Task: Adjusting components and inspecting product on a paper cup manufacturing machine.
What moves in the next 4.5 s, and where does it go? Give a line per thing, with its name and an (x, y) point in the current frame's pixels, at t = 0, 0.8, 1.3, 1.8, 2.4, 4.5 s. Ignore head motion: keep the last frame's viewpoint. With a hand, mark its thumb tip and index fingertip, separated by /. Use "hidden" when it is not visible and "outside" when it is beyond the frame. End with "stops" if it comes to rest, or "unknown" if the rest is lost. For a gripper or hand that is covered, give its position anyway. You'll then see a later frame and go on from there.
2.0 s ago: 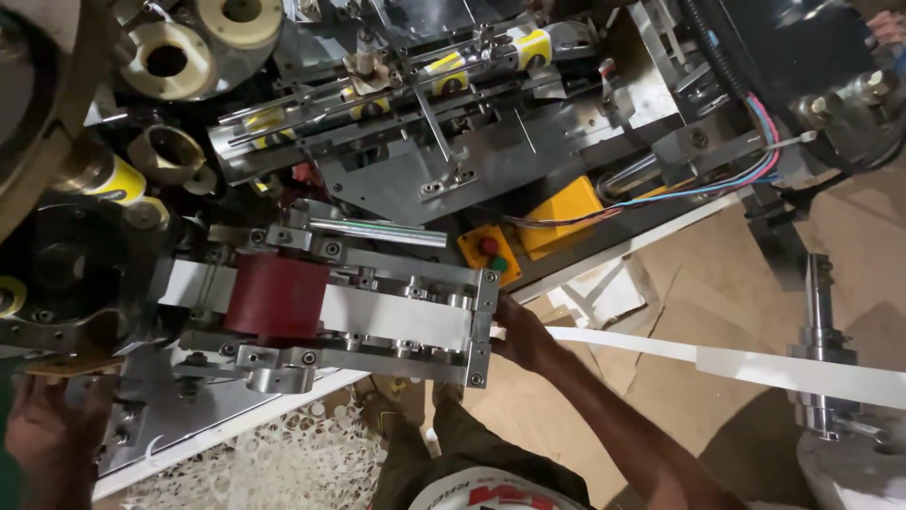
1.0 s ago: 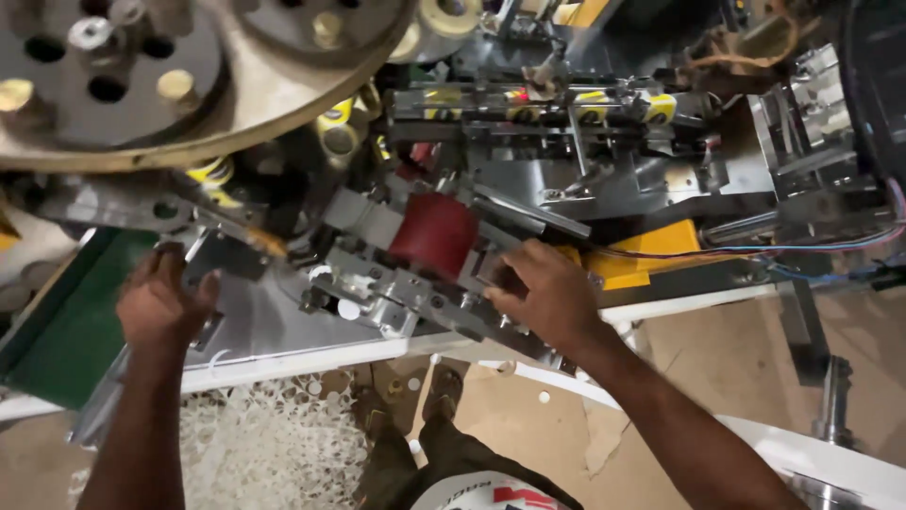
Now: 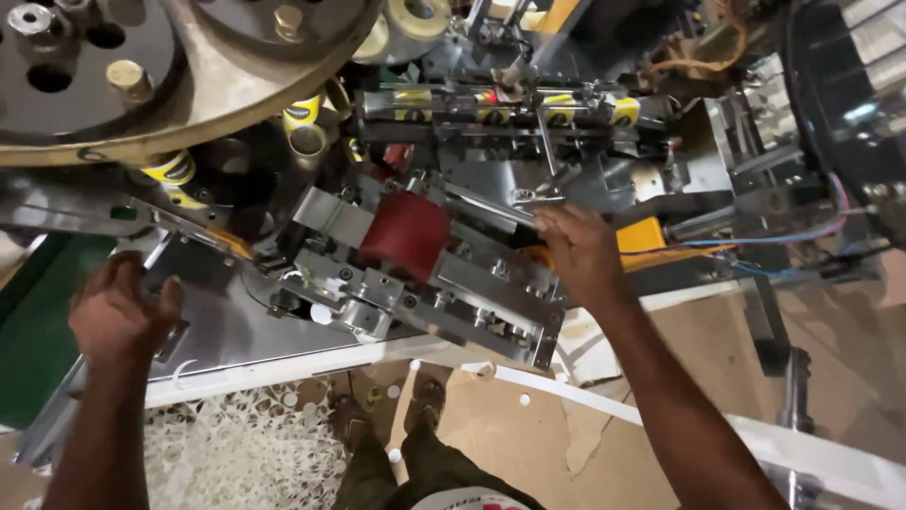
steel lever handle: (498, 208) (484, 222) (480, 220) (492, 213) stops
left hand: (172, 284)/(138, 267) (173, 282)/(143, 264) (175, 281)/(146, 261) (178, 278)/(150, 254) (179, 288)/(153, 261) (200, 295)/(173, 265)
right hand: (543, 223)/(537, 213) (519, 245)/(516, 238) (521, 246)/(514, 242) (381, 254)/(373, 211) (390, 231)/(382, 220) (563, 312)/(570, 275)

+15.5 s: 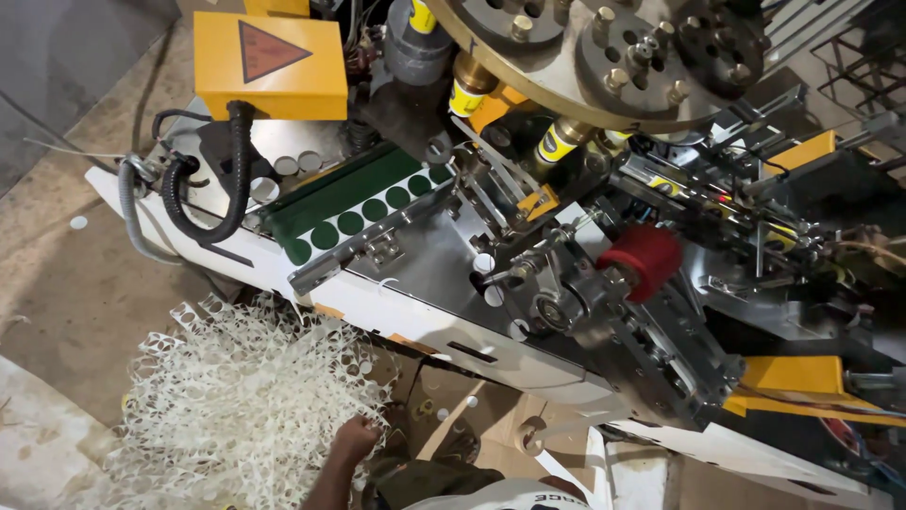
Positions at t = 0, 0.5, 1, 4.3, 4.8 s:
left hand: (381, 426)/(369, 421) (375, 428)/(364, 423) (376, 426)/(368, 421) (381, 481)/(370, 483) (382, 468)/(373, 473)

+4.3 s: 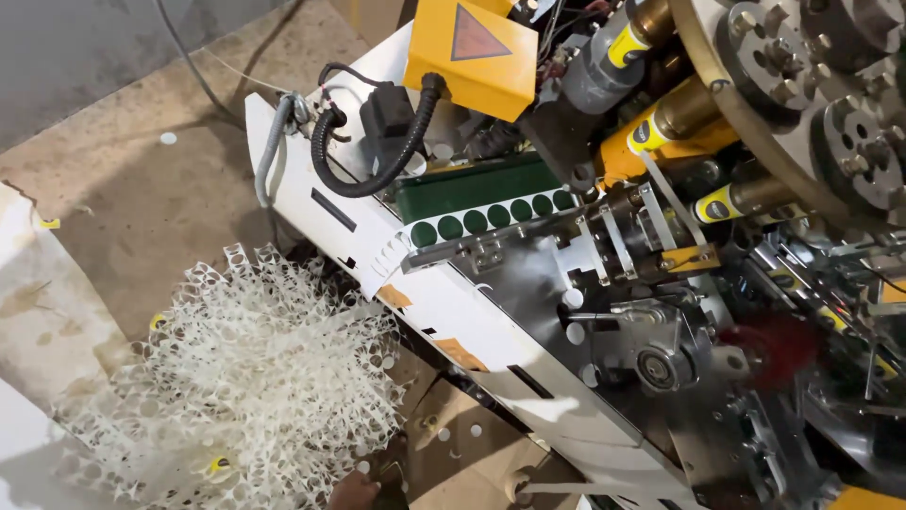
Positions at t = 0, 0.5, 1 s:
left hand: (382, 481)/(369, 480) (389, 469)/(377, 471) (390, 469)/(385, 465)

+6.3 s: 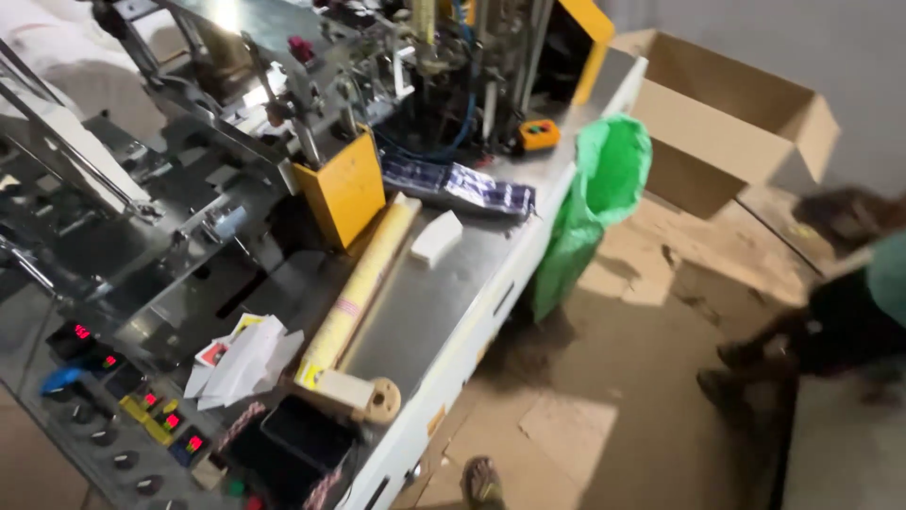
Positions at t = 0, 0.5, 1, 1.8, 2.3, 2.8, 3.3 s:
long stack of nested yellow paper cups: (357, 292) (357, 292) (357, 292) (360, 286) (362, 277) (362, 270) (354, 280)
yellow printed paper cup: hidden hidden hidden hidden hidden (409, 257) (429, 295)

